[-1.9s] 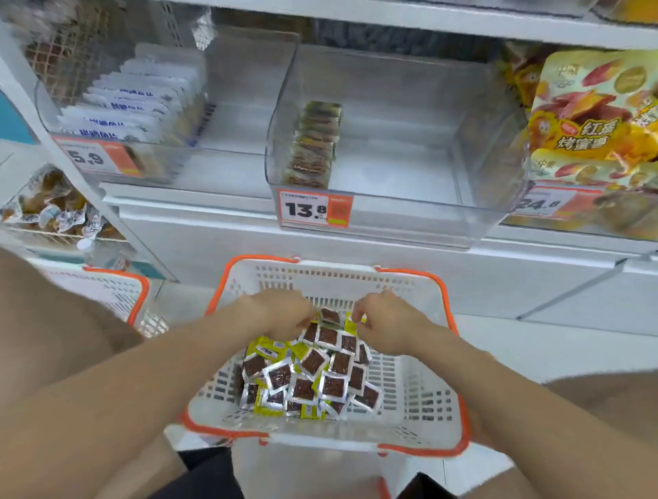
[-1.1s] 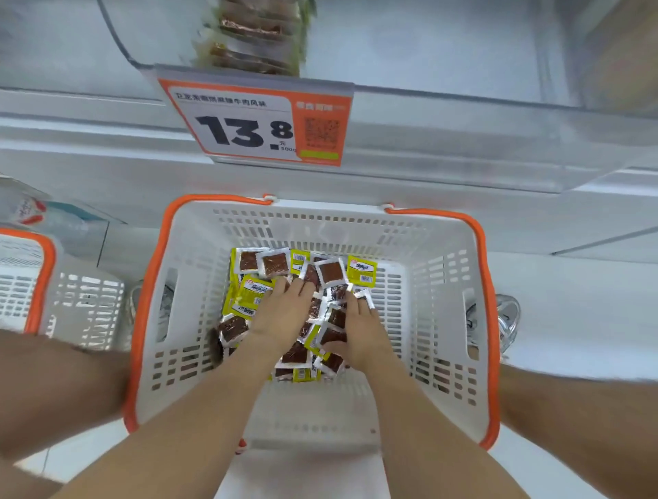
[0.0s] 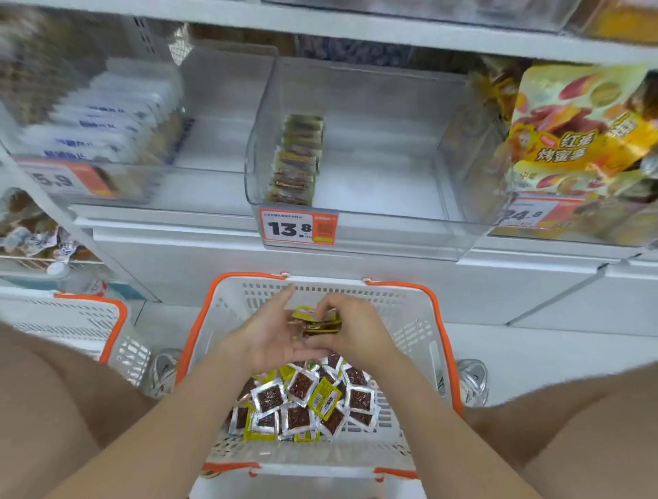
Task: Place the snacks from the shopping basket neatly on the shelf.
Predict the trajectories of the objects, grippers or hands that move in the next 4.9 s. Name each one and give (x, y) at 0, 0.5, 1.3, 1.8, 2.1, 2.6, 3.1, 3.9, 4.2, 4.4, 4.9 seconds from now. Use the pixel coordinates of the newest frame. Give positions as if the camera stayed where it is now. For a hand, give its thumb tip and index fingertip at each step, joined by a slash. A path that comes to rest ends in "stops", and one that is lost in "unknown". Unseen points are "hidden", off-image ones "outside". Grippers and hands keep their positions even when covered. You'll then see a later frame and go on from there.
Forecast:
stack of small yellow snack packets: (317, 321) (314, 310) (336, 302) (352, 263) (341, 268) (355, 255) (359, 254) (378, 258) (356, 253) (351, 261) (336, 285)
left hand: (302, 295)/(319, 319) (323, 303)/(336, 300) (349, 300)/(363, 279) (327, 272)/(329, 233) (339, 278)/(323, 240) (321, 262)/(324, 239) (321, 245)/(324, 237) (356, 298)/(351, 245) (313, 243)/(315, 235) (319, 237)/(331, 245) (350, 281)/(362, 263)
right hand: (310, 342)/(319, 320) (316, 312)/(316, 278) (381, 291)/(357, 253) (388, 270)/(388, 263) (360, 285)/(348, 270) (393, 267)/(384, 263) (368, 263)/(349, 263) (380, 266)/(360, 260) (380, 260)/(374, 241) (367, 272)/(363, 252) (332, 351)/(345, 220)

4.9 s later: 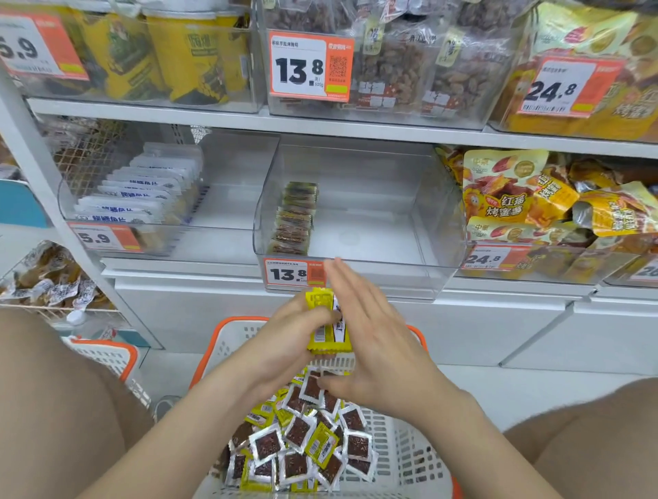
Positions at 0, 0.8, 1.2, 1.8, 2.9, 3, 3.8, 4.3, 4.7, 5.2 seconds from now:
stack of small yellow snack packets: (328, 323) (326, 247) (332, 194) (335, 208) (332, 202) stops
left hand: (337, 315)/(347, 301) (317, 235)/(344, 240) (311, 172)/(329, 187) (314, 240)/(317, 204) (325, 268)/(319, 272) (313, 320)/(304, 324) (271, 398)/(279, 369) (276, 380)/(280, 369) (293, 380)/(290, 372) (263, 385)/(269, 377)
right hand: (323, 375)/(330, 266) (350, 274)/(321, 197) (340, 183)/(341, 176) (342, 206)/(354, 198) (352, 246)/(348, 251) (347, 308)/(345, 311) (330, 406)/(333, 375) (359, 404)/(356, 389) (306, 373)/(310, 377) (309, 385)/(310, 365)

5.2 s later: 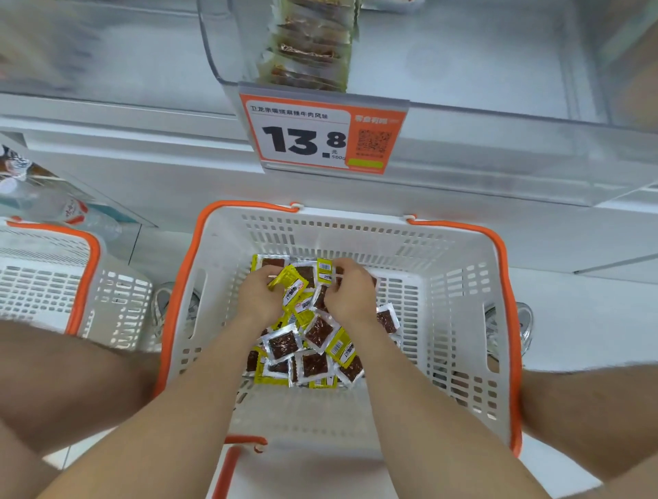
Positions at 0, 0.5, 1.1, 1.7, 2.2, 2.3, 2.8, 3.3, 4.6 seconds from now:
stack of small yellow snack packets: (304, 278) (312, 288) (340, 268) (358, 286) (363, 242) (349, 231) (412, 207) (415, 230) (437, 216)
left hand: (277, 284)/(284, 274) (286, 288)/(285, 282) (313, 289)/(330, 265) (340, 290)/(352, 276) (340, 252)/(384, 233) (336, 219)/(377, 212) (367, 205)/(390, 161) (357, 166)/(405, 157) (392, 201)/(382, 152)
right hand: (334, 288)/(336, 262) (320, 297)/(334, 296) (338, 284)/(343, 273) (358, 310)/(392, 280) (360, 299)/(379, 215) (360, 301)/(352, 210) (449, 197)/(463, 183) (428, 224)/(454, 210) (489, 187)/(520, 122)

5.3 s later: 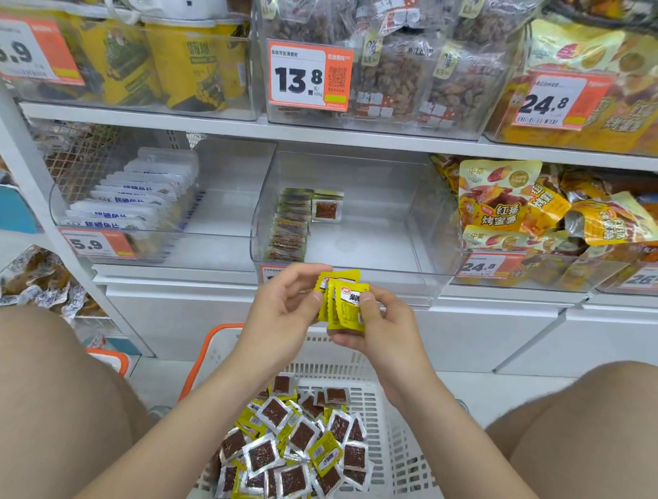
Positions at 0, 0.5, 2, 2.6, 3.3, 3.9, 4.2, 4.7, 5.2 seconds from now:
stack of small yellow snack packets: (342, 300) (347, 302) (334, 265) (330, 220) stops
left hand: (319, 294)/(330, 275) (327, 314)/(335, 277) (324, 274)/(333, 247) (325, 262)/(317, 265) (316, 265)/(313, 262) (261, 429)/(251, 425) (257, 424)/(281, 398) (270, 415)/(273, 402) (279, 428)/(283, 418)
right hand: (367, 293)/(353, 290) (366, 286)/(361, 282) (337, 275)/(336, 232) (340, 227)/(338, 209) (344, 216)/(357, 213) (339, 424)/(333, 426) (329, 424)/(325, 421) (304, 410)/(304, 405) (304, 414)/(302, 416)

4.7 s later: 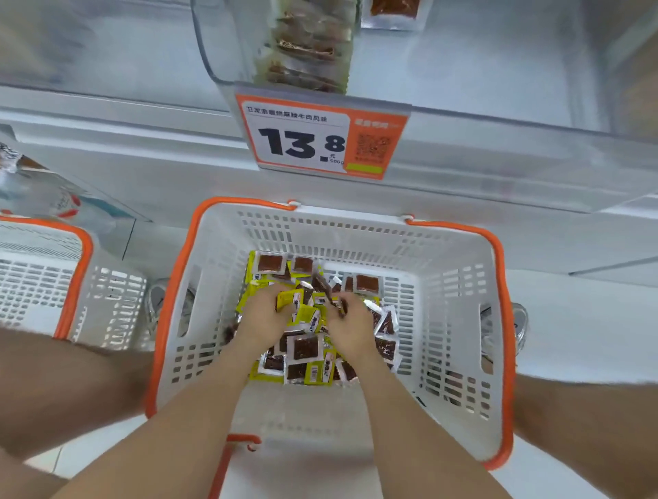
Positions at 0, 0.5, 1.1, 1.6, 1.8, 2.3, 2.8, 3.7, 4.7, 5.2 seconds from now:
stack of small yellow snack packets: (306, 305) (311, 308) (328, 315) (337, 318) (339, 321) (341, 310) (332, 284) (315, 266) (289, 286) (309, 283)
left hand: (289, 305)/(292, 291) (299, 321)/(303, 311) (327, 363)/(306, 339) (304, 384)/(322, 334) (297, 359)/(335, 340) (329, 307)/(325, 308) (323, 250)/(328, 254) (326, 275)/(320, 257) (297, 294)/(291, 277) (308, 264)/(337, 260)
right hand: (329, 304)/(330, 297) (329, 309)/(327, 309) (343, 327)/(332, 297) (356, 316)/(352, 299) (362, 318)/(356, 301) (360, 308)/(362, 304) (334, 287)/(347, 282) (325, 277)/(333, 308) (340, 304)/(348, 297) (307, 281)/(310, 253)

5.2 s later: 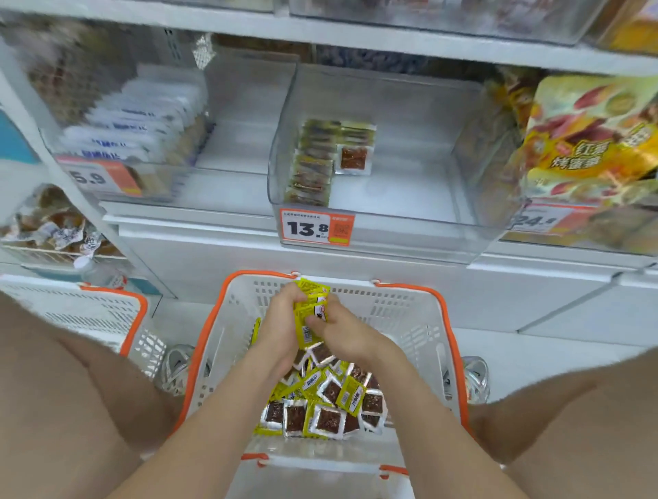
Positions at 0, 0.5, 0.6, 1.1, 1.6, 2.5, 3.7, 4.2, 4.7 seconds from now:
stack of small yellow snack packets: (311, 309) (331, 215) (334, 196) (368, 153) (363, 164) (358, 173) stops
left hand: (309, 298)/(327, 296) (319, 192)/(341, 191) (339, 157)/(366, 165) (403, 181)/(381, 143) (379, 174)/(402, 161) (351, 194)/(335, 177) (280, 337)/(271, 341) (265, 366)/(278, 344) (297, 392)/(293, 356)
right hand: (308, 314)/(309, 299) (330, 226)/(338, 190) (337, 206)/(345, 162) (358, 142)/(371, 160) (377, 173)/(363, 119) (351, 177)/(380, 150) (366, 327)/(361, 329) (359, 366)/(352, 358) (342, 389)/(357, 357)

